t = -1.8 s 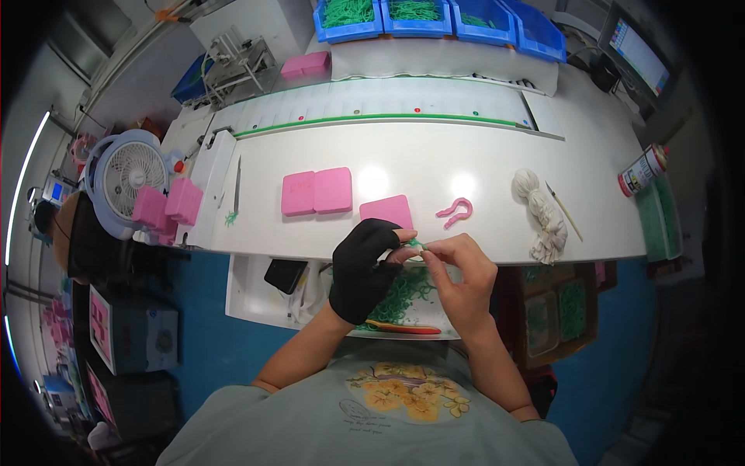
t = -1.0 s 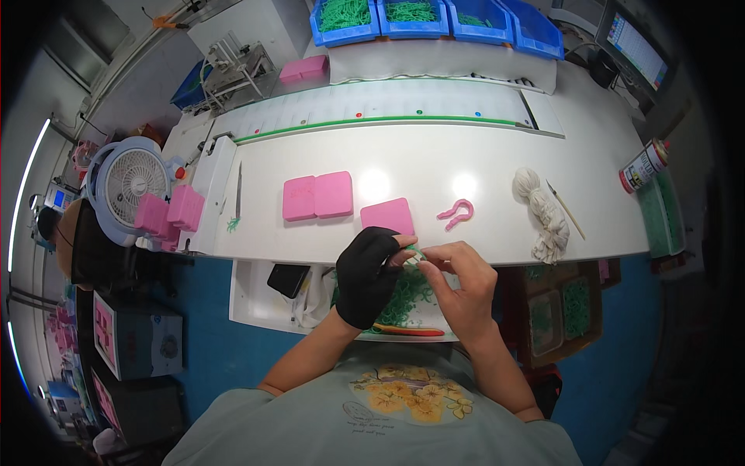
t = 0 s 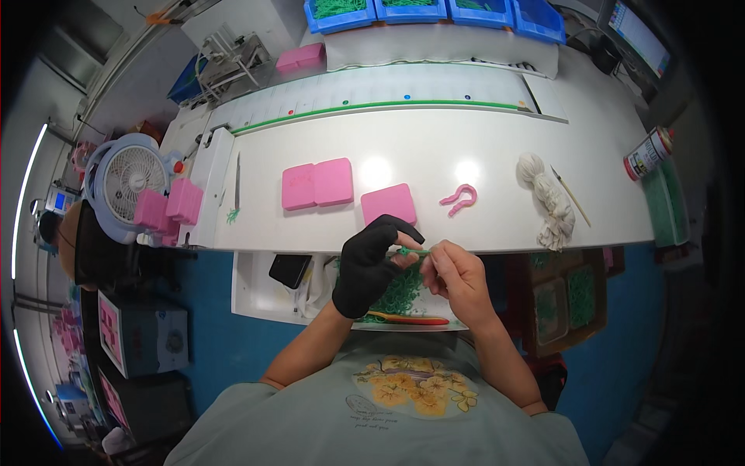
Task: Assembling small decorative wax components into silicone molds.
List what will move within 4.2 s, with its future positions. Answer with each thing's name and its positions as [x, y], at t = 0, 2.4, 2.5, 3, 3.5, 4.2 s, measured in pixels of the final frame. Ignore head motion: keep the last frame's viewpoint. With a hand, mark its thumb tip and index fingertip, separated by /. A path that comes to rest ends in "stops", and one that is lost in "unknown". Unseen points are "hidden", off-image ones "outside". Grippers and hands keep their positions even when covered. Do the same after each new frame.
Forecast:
white cloth powder pouch: [548, 202] [400, 230] [446, 197] [545, 203] stops
pink loop-shaped mold insert: [461, 198] [461, 198] [461, 198] [461, 198] [422, 202] [387, 222]
left hand: [416, 260]/[414, 250] [397, 241]/[359, 195] [398, 239]/[362, 195] [396, 243]/[364, 196] [401, 248]/[363, 200] [402, 247]/[361, 201]
right hand: [436, 251]/[424, 271] [433, 249]/[417, 216] [460, 228]/[452, 193] [488, 209]/[476, 175] [432, 212]/[422, 190] [413, 237]/[406, 230]

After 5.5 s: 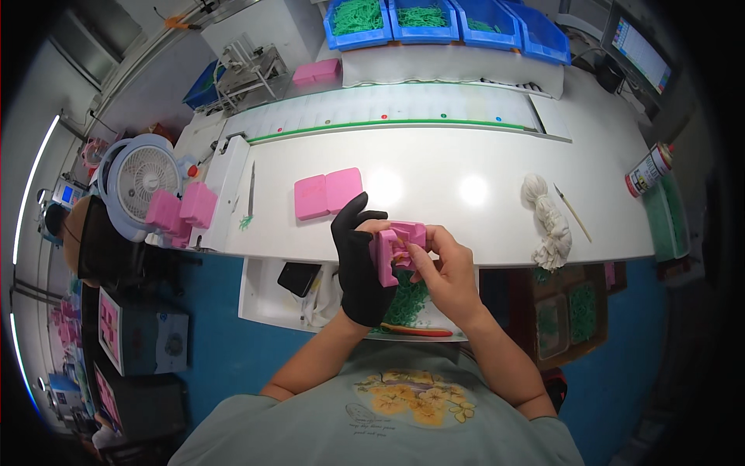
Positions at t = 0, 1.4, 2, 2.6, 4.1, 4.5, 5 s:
pink silicone mold: [399, 248] [407, 245] [408, 247] [407, 241] [414, 249] [412, 251] [417, 246]
left hand: [395, 236]/[384, 224] [402, 236]/[397, 218] [404, 244]/[395, 220] [414, 245]/[396, 215] [410, 243]/[408, 216] [405, 240]/[406, 215] [420, 251]/[409, 215]
right hand: [407, 248]/[408, 237] [410, 256]/[412, 251] [410, 257]/[418, 247] [421, 250]/[420, 235] [425, 241]/[426, 234] [426, 243]/[424, 235] [434, 245]/[433, 223]

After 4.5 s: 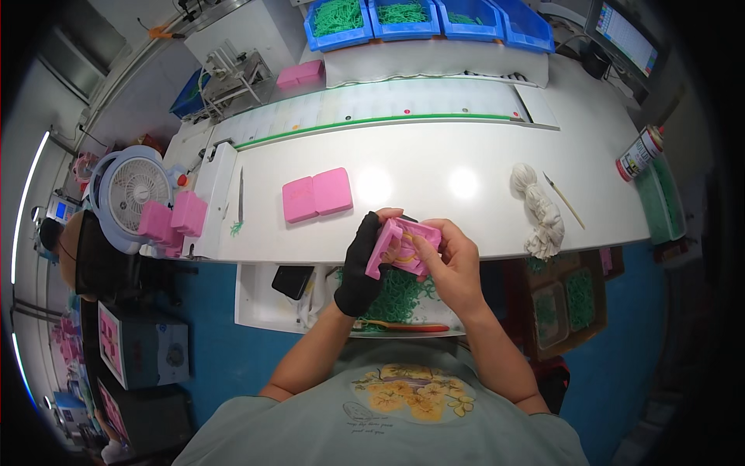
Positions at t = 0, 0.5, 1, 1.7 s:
left hand: [396, 237]/[396, 211] [412, 247]/[399, 212] [400, 239]/[398, 229] [419, 260]/[411, 240]
right hand: [417, 239]/[415, 231] [425, 240]/[423, 219] [418, 256]/[422, 236] [422, 259]/[427, 237]

